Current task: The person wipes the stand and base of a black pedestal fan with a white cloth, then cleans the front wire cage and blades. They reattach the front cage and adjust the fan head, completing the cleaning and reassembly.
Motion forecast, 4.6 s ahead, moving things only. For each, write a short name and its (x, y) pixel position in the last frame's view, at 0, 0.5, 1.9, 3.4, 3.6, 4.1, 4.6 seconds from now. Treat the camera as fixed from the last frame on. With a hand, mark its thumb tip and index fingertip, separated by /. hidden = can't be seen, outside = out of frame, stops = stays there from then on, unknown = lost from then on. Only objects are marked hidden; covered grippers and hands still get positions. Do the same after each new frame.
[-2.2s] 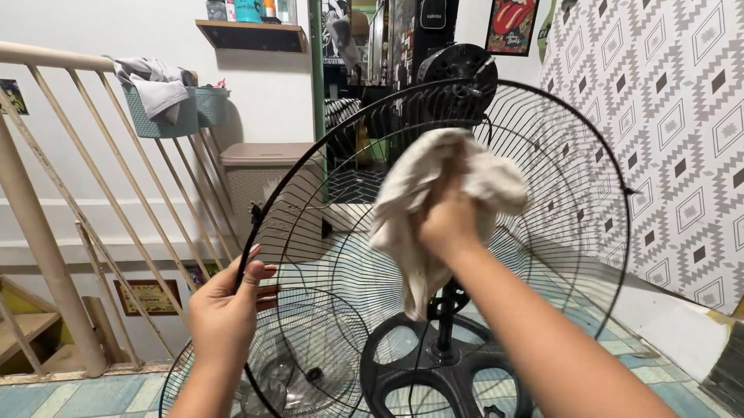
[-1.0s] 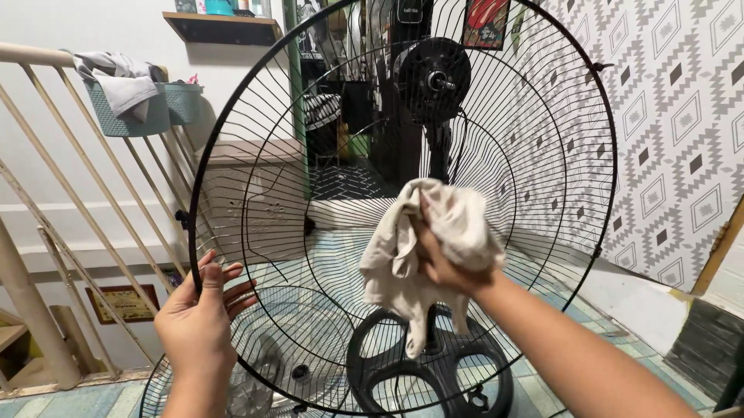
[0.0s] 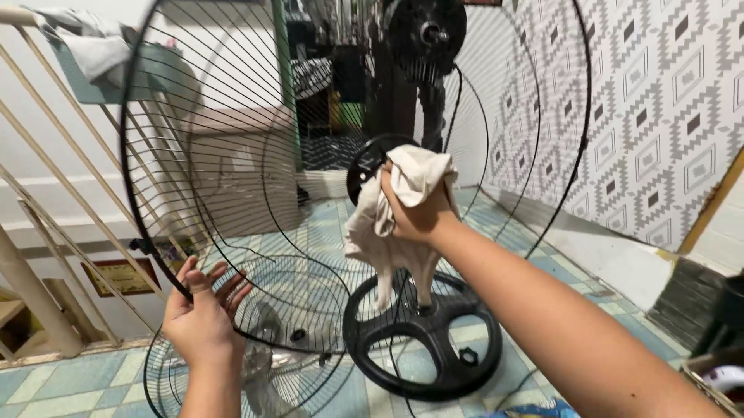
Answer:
black wire fan cage with slotted hub: (372, 160) (392, 162) (390, 259) (386, 306) (384, 306) (378, 294) (379, 291)
white cloth: (401, 212) (412, 216) (406, 292) (387, 271) (416, 270) (463, 288) (388, 271)
left hand: (191, 271)/(195, 261) (195, 220)/(123, 179) (297, 228)/(295, 210) (322, 242)/(326, 226) (314, 242)/(320, 227) (292, 249)/(296, 233) (308, 239)/(311, 225)
right hand: (388, 221)/(384, 171) (402, 227)/(396, 172) (397, 305)/(396, 290) (378, 281)/(376, 246) (404, 260)/(399, 249) (459, 291)/(454, 260) (378, 282)/(361, 257)

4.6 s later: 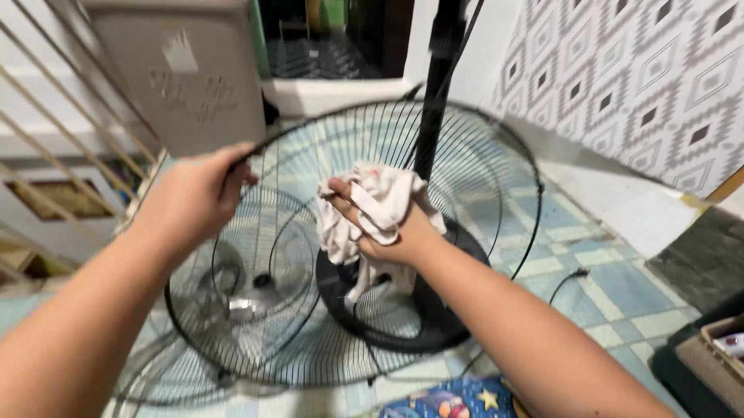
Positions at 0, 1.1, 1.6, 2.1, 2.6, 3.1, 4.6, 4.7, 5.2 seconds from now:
black wire fan cage with slotted hub: (358, 250) (368, 261) (382, 266) (381, 269) (379, 263) (379, 273) (358, 276) (354, 278) (373, 217)
white cloth: (372, 218) (391, 186) (424, 142) (447, 118) (393, 272) (453, 227) (412, 209) (409, 209) (385, 190)
left hand: (245, 168)/(252, 147) (260, 165)/(272, 142) (277, 174)/(290, 152) (280, 176)/(293, 154) (276, 178)/(288, 155) (277, 179)/(293, 156) (275, 187)/(267, 174) (261, 192)/(254, 183) (154, 187)/(170, 175)
right hand: (358, 233)/(334, 197) (363, 187)/(360, 154) (402, 134)/(388, 92) (434, 146)/(413, 102) (399, 225)/(376, 229) (430, 198)/(423, 198) (374, 199)/(390, 166) (365, 203)/(381, 163) (307, 241)/(303, 173)

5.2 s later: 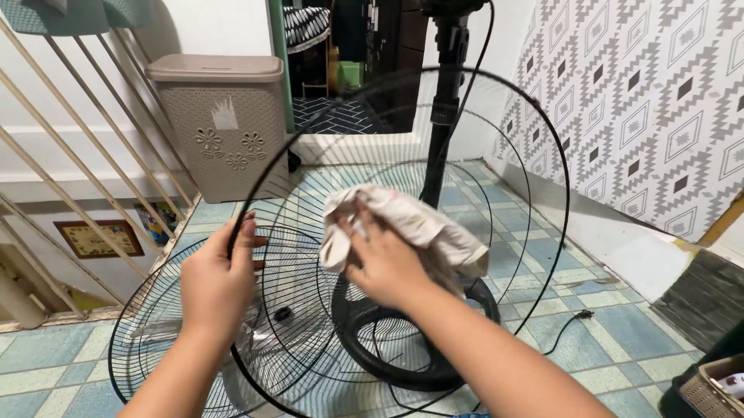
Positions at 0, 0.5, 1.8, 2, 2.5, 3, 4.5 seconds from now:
black wire fan cage with slotted hub: (398, 250) (378, 207) (344, 295) stops
white cloth: (405, 230) (408, 282) (405, 309) (404, 306) (338, 286) (397, 320) (336, 286)
left hand: (252, 226)/(256, 218) (162, 247)/(179, 235) (192, 361)/(205, 354) (194, 356)/(207, 351) (195, 357)/(205, 350) (193, 357)/(205, 350) (191, 332)/(176, 314)
right hand: (343, 270)/(341, 217) (394, 313)/(399, 283) (397, 332)/(381, 304) (390, 326)/(379, 298) (300, 321)/(292, 285) (386, 354)/(374, 334) (319, 320)/(302, 302)

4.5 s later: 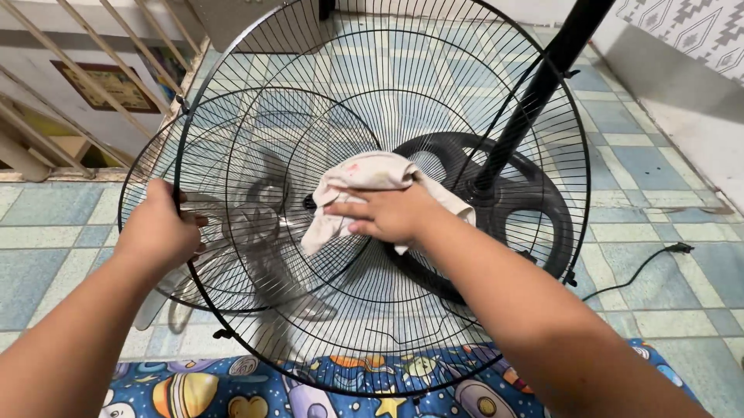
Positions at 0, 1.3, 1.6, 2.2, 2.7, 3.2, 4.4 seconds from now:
black wire fan cage with slotted hub: (384, 197) (383, 196) (381, 200) (382, 207) (379, 205) (379, 213) (385, 215)
white cloth: (378, 192) (374, 197) (489, 168) (416, 302) (338, 185) (514, 177) (327, 189)
left hand: (192, 225)/(173, 200) (186, 223)/(176, 205) (186, 222)/(174, 204) (185, 230)/(177, 209) (190, 235)/(180, 213) (192, 240)/(179, 212) (189, 242)/(178, 214)
right hand: (352, 232)/(331, 205) (354, 232)/(340, 203) (455, 178)/(454, 142) (408, 356)/(380, 328) (318, 210)/(302, 172) (493, 197)/(497, 158) (300, 223)/(285, 184)

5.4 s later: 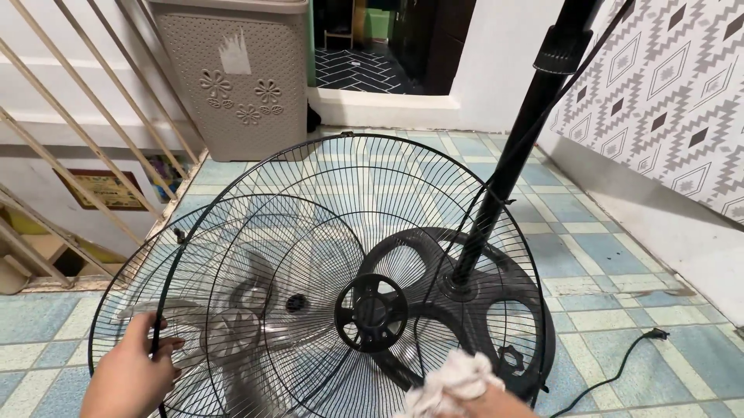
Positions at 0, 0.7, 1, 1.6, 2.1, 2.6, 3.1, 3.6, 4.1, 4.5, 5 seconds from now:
black wire fan cage with slotted hub: (363, 309) (365, 309) (362, 309) (364, 309) (349, 302) (313, 264) (333, 277) (298, 297) (382, 386) (444, 336) (442, 225)
white cloth: (451, 387) (428, 267) (405, 366) (423, 288) (478, 379) (514, 345) (527, 367) outside stops
left hand: (171, 351)/(157, 323) (165, 349)/(155, 318) (162, 352)/(153, 319) (164, 343)/(153, 321) (126, 318)/(114, 306) outside outside outside outside outside (166, 130)/outside
right hand: (442, 402)/(426, 361) (427, 278)/(427, 239) (443, 399)/(409, 386) (454, 327)/(404, 304) (501, 387)/(464, 367) (539, 321)/(494, 286) (541, 268)/(516, 250) (559, 208)/(579, 133) (615, 129)/(629, 55) (736, 86)/(695, 83) outside

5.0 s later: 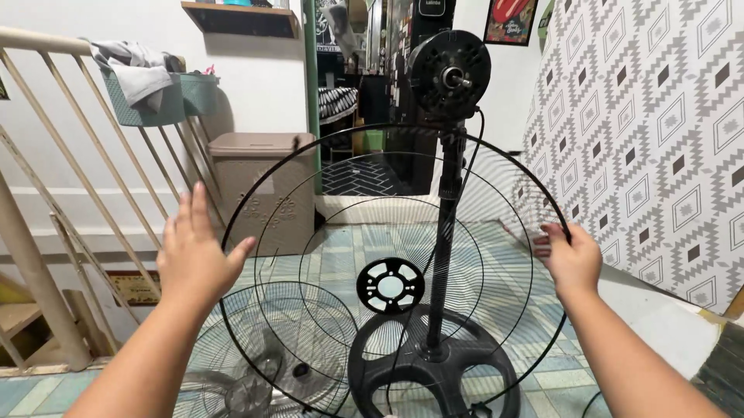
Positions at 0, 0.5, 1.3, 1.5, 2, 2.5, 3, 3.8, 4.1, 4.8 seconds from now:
black wire fan cage with slotted hub: (392, 279) (404, 245) (391, 262) (394, 264) (396, 295) (418, 269) (441, 156) (469, 52) (460, 52) (455, 59)
left hand: (253, 240)/(195, 185) (239, 251)/(224, 250) (258, 163)/(250, 181) (272, 162)/(263, 175) (319, 174)/(307, 183) (341, 133)/(322, 126) (279, 112)/(218, 65) (281, 50)/(279, 53) (283, 46)/(282, 49) (289, 57)/(287, 61)
right hand: (553, 225)/(544, 228) (581, 263)/(563, 265) (530, 292)/(529, 298) (532, 296)/(564, 289) (504, 226)/(527, 159) (580, 170)/(571, 168) (664, 50)/(652, 56) outside outside outside

